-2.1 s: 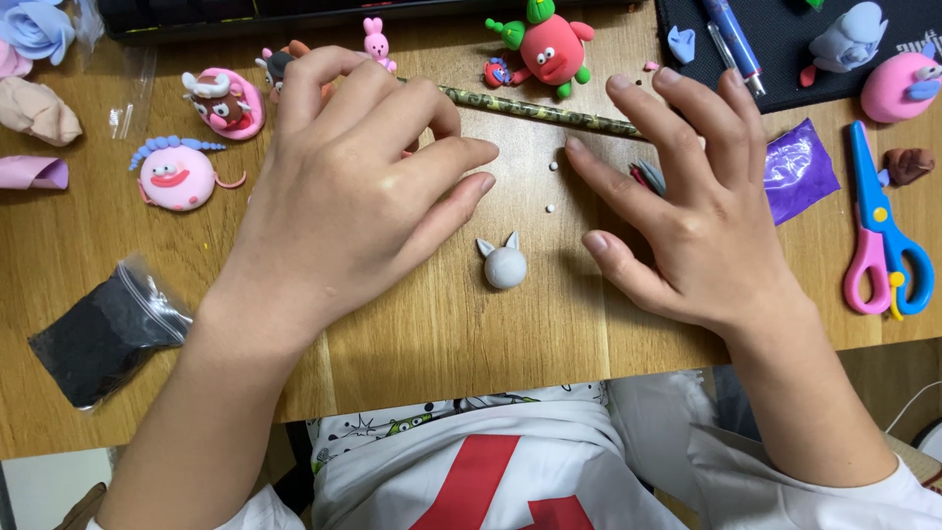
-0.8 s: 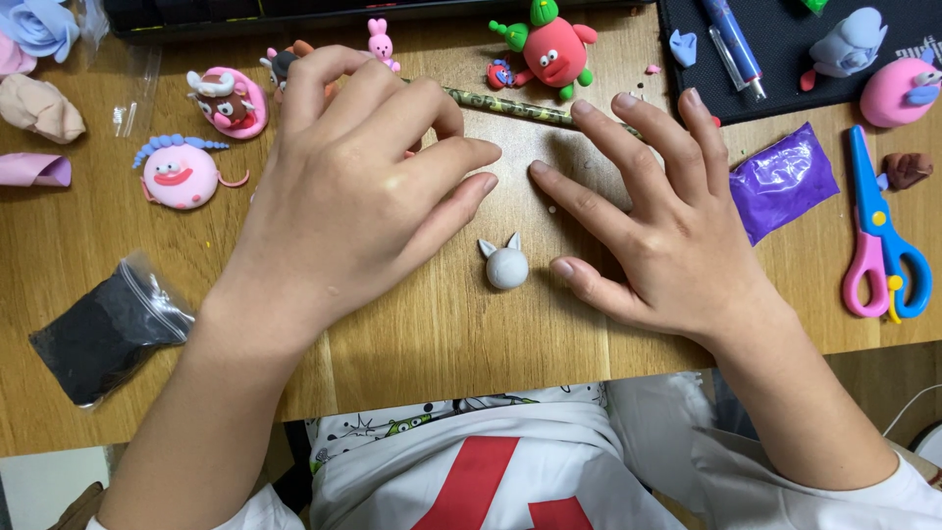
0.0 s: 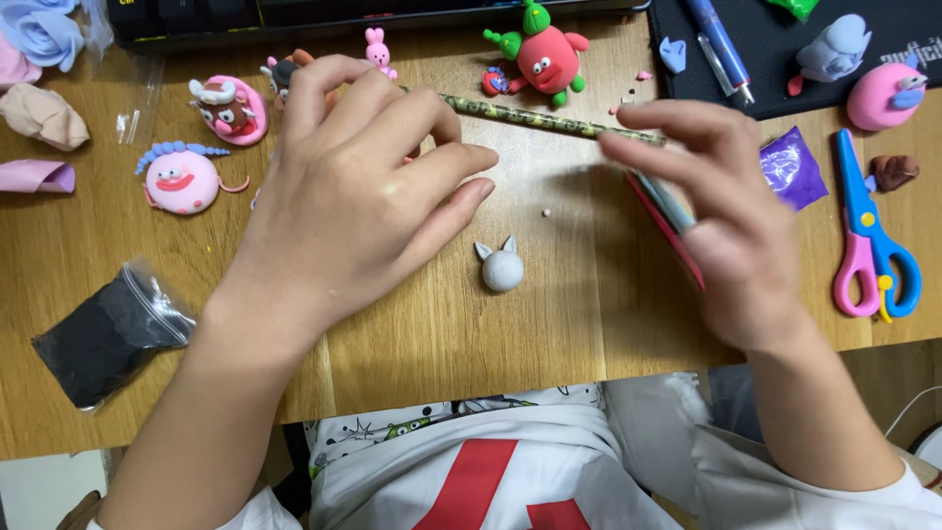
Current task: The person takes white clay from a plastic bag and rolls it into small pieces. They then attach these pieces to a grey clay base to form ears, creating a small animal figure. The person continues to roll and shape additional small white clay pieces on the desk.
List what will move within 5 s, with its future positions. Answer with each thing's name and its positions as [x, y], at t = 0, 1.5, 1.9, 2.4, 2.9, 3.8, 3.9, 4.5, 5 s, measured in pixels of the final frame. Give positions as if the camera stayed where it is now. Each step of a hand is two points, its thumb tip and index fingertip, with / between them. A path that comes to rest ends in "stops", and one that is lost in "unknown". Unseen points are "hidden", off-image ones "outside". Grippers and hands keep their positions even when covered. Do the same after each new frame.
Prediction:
left hand: [485, 163]/[476, 165] [542, 209]/[561, 196] [546, 214]/[571, 201] [548, 216]/[562, 205] [551, 227]/[569, 207] [505, 168]/[508, 155] [505, 181]/[509, 169] [501, 178]/[512, 183] [502, 184]/[513, 188]
right hand: [697, 217]/[616, 146] [613, 234]/[544, 210] [570, 228]/[558, 210] [569, 231]/[556, 215] [569, 231]/[562, 222] [647, 119]/[616, 124] [645, 135]/[608, 139] [628, 137]/[607, 155] [608, 153]/[594, 156]

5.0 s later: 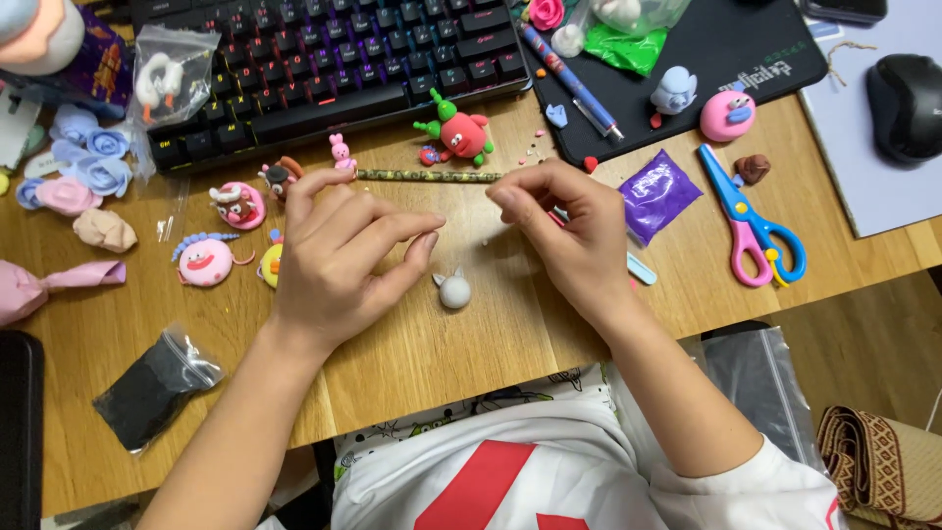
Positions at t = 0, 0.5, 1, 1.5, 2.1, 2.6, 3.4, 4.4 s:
left hand: [428, 222]/[434, 223] [624, 476]/[652, 475] [429, 316]/[595, 225] [281, 282]/[389, 183] [252, 326]/[378, 189] [248, 254]/[375, 136] [255, 270]/[394, 146] [293, 291]/[407, 172]
right hand: [502, 189]/[495, 193] [494, 208]/[501, 203] [528, 227]/[522, 231] [440, 420]/[412, 339] [452, 472]/[425, 366] [431, 396]/[407, 288] [435, 415]/[406, 327] [438, 335]/[436, 325]

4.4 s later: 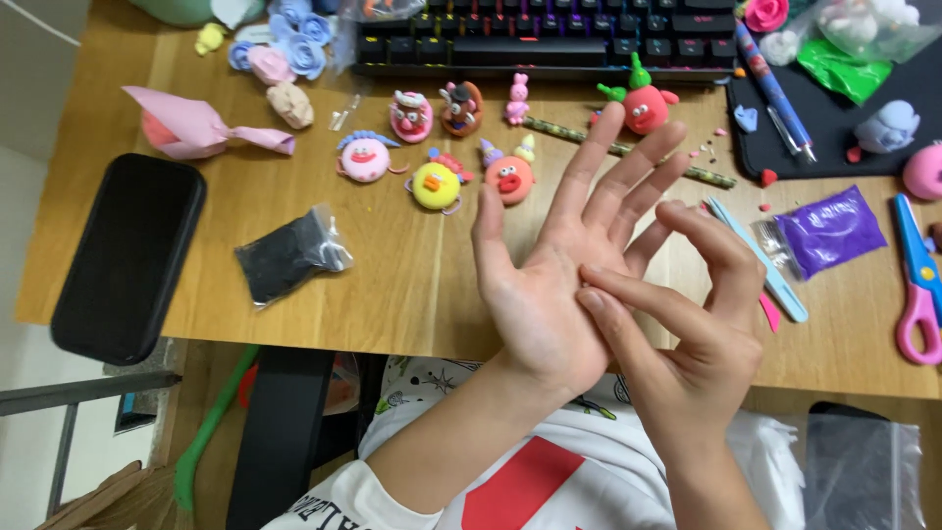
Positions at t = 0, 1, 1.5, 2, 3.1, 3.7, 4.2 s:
tiny white clay piece: hidden [658, 190] hidden hidden [646, 214] hidden hidden
left hand: [490, 183]/[621, 108] [645, 199]/[668, 167] [651, 206]/[677, 160] [639, 183]/[653, 155] [648, 219]/[664, 191] [649, 220]/[663, 195] [625, 157]/[639, 144]
right hand: [593, 281]/[598, 267] [670, 188]/[678, 252] [679, 202]/[662, 200] [675, 199]/[664, 209] [694, 220]/[641, 222] [660, 227]/[643, 215] [742, 208]/[727, 198]

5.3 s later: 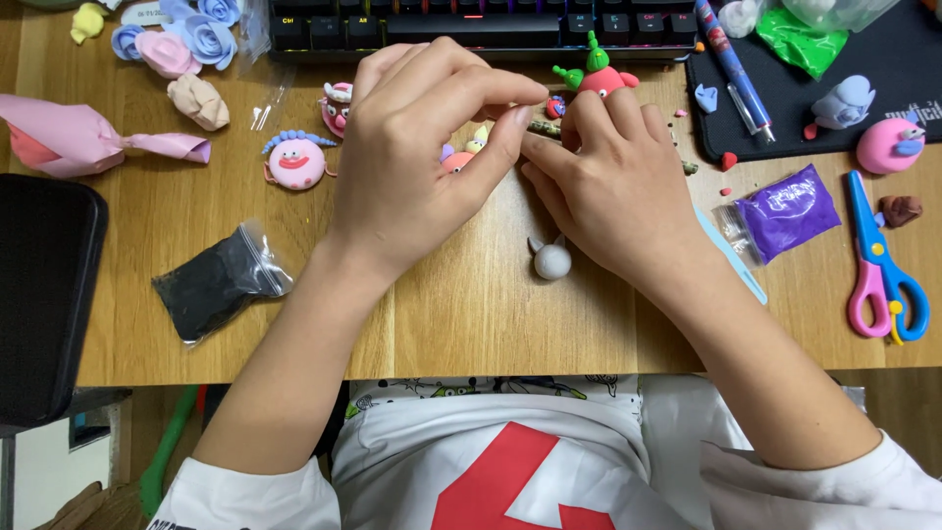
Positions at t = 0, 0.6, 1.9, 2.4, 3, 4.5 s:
left hand: [527, 105]/[536, 103] [589, 201]/[601, 158] [594, 218]/[601, 212] [594, 209]/[600, 205] [585, 199]/[593, 185] [591, 202]/[595, 199]
right hand: [522, 151]/[536, 145] [659, 233]/[605, 194] [676, 178]/[652, 194] [655, 184]/[639, 196] [658, 190]/[670, 193] [695, 178]/[668, 182]

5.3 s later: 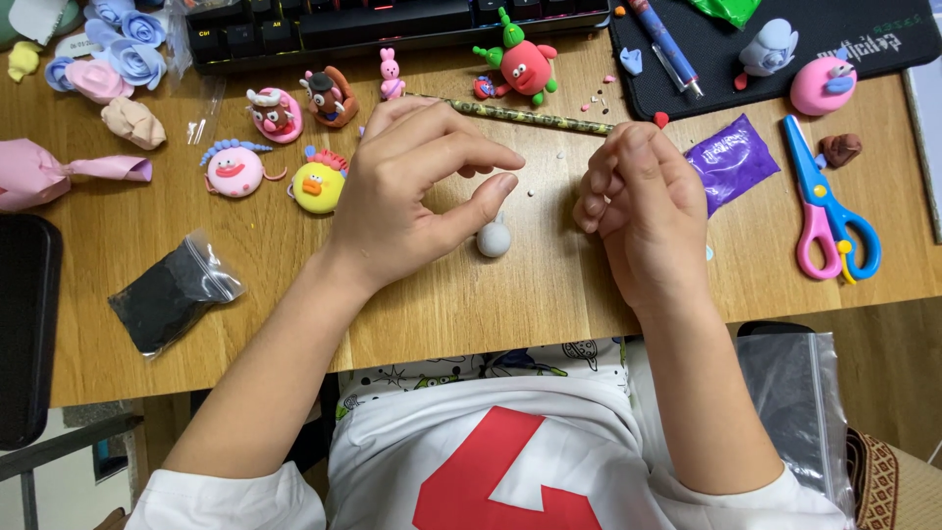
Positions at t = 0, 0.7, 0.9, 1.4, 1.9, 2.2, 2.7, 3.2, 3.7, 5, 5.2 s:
tiny white clay piece: hidden hidden hidden hidden [613, 136] [590, 144] [524, 190] [526, 202] [528, 215] [539, 215] [539, 212]
left hand: [513, 175]/[515, 168] [515, 178]/[516, 171] [515, 178]/[515, 171] [515, 178]/[515, 172] [516, 178]/[517, 172] [514, 177]/[518, 169] [533, 194]/[529, 173] [521, 193]/[518, 191] [528, 200]/[521, 198] [537, 203]/[529, 191] [540, 205]/[531, 190]
right hand: [631, 130]/[613, 163] [618, 145]/[615, 159] [632, 141]/[633, 183] [629, 138]/[612, 164] [680, 120]/[599, 139] [616, 145]/[582, 148] [551, 192]/[524, 192] [545, 199]/[517, 192] [539, 212]/[511, 206] [545, 208]/[531, 212] [548, 205]/[537, 210]

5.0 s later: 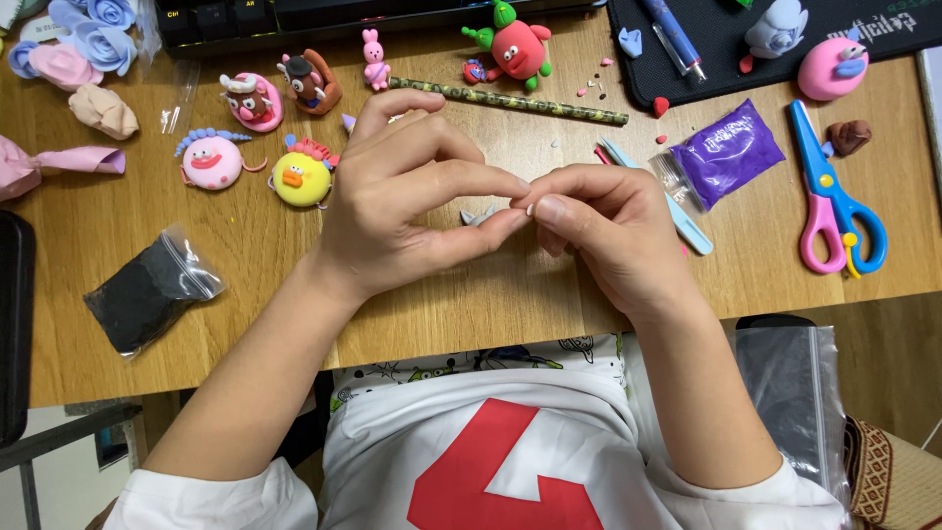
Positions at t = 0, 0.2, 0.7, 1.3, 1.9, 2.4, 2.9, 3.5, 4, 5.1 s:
tiny white clay piece: [530, 209] [530, 205] [529, 207] hidden hidden hidden [546, 187] [522, 210] [513, 227] [486, 187]
left hand: [528, 197]/[519, 184] [530, 198]/[520, 183] [528, 196]/[524, 185] [524, 189]/[521, 178] [525, 193]/[523, 174] [524, 190]/[523, 175] [528, 200]/[531, 169] [530, 207]/[528, 193] [533, 217]/[523, 212] [493, 173]/[481, 162]
right hand: [537, 201]/[523, 204] [540, 197]/[529, 203] [534, 212]/[527, 206] [558, 182]/[549, 191] [595, 194]/[579, 214] [601, 192]/[595, 231] [632, 185]/[532, 191] [594, 215]/[524, 219] [560, 227]/[520, 223] [601, 231]/[581, 218]

